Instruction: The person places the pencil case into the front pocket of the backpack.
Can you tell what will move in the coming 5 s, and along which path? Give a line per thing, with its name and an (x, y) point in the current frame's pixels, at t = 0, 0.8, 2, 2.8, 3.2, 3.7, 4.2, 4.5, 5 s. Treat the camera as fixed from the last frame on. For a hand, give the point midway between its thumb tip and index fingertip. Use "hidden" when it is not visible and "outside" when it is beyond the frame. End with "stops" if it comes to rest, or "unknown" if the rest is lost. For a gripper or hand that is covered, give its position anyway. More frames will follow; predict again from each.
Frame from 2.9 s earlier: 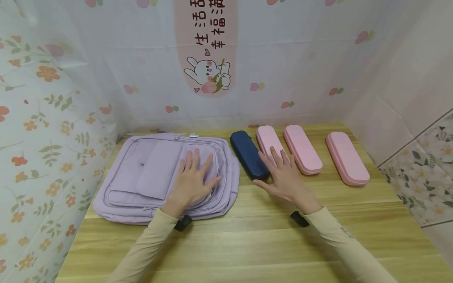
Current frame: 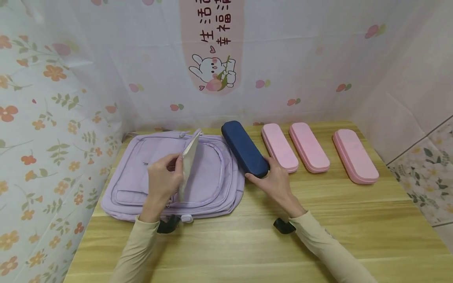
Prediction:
navy blue pencil case: (245, 149) (213, 167) (181, 179) (188, 179) stops
left hand: (183, 156) (168, 151) (163, 151) (162, 152) (161, 153) stops
right hand: (258, 166) (234, 179) (197, 180) (207, 178) (228, 166) (259, 152) (286, 155) (288, 159) (290, 158)

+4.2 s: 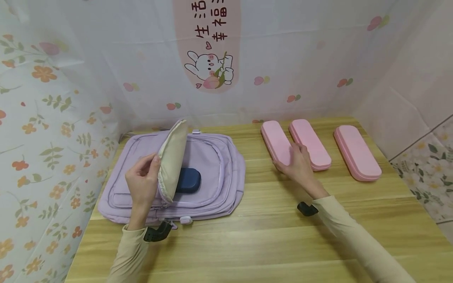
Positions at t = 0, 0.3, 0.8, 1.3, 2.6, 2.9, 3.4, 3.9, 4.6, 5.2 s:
pink pencil case: (279, 144) (278, 144) (279, 143) (270, 140) (214, 163) (208, 161) (200, 156) (192, 156) (192, 157) (197, 158)
right hand: (286, 153) (289, 157) (290, 156) (282, 155) (233, 172) (229, 168) (222, 156) (213, 155) (207, 157) (233, 152)

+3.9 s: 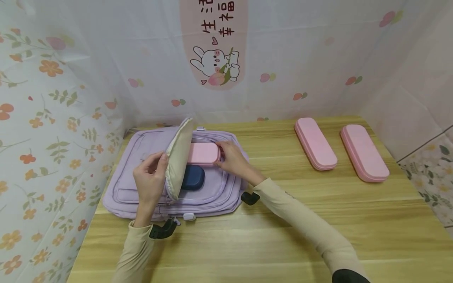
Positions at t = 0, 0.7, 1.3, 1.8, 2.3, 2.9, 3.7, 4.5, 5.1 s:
pink pencil case: (197, 153) (196, 155) (208, 154) stops
pink pencil case: (316, 143) (316, 143) (316, 143) (316, 143) (316, 143) (315, 142) (310, 140) (268, 142) (236, 160)
right hand: (217, 153) (212, 154) (237, 149) (276, 145) (312, 147) (325, 157) (322, 157) (287, 157) (260, 172)

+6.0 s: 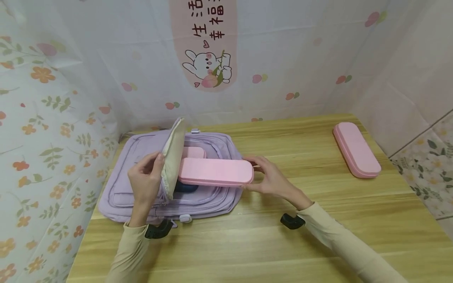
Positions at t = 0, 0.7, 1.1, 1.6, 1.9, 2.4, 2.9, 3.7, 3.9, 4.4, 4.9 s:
pink pencil case: (214, 172) (197, 170) (194, 169) (193, 171) (194, 170) (198, 171) stops
left hand: (163, 154) (169, 153) (170, 154) (175, 155) (177, 156) (180, 158) (181, 160) stops
right hand: (245, 173) (221, 172) (216, 171) (207, 172) (205, 172) (216, 166) (239, 159) (290, 150) (306, 148) (347, 149) (368, 159)

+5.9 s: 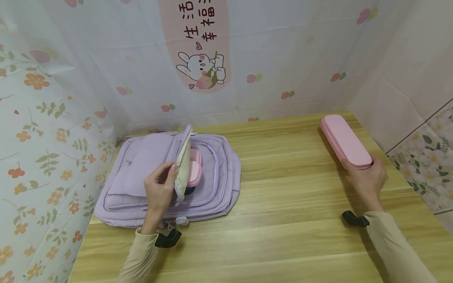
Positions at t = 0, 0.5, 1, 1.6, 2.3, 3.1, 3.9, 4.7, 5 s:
pink pencil case: (347, 141) (322, 138) (294, 140) (257, 146) (226, 153) (214, 146) (198, 150) (200, 156) (202, 158)
left hand: (178, 164) (177, 164) (175, 162) (174, 161) (175, 160) (180, 159) (183, 159) (189, 161) (195, 163)
right hand: (361, 157) (340, 153) (315, 153) (282, 153) (252, 155) (239, 145) (215, 151) (206, 155) (214, 155)

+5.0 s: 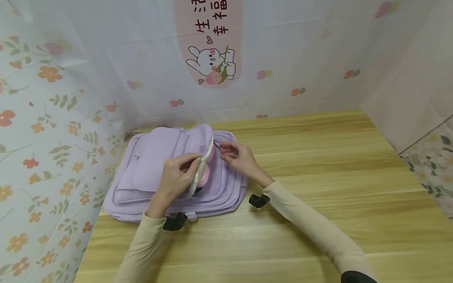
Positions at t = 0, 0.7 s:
left hand: (204, 158) (220, 167)
right hand: (223, 152) (237, 150)

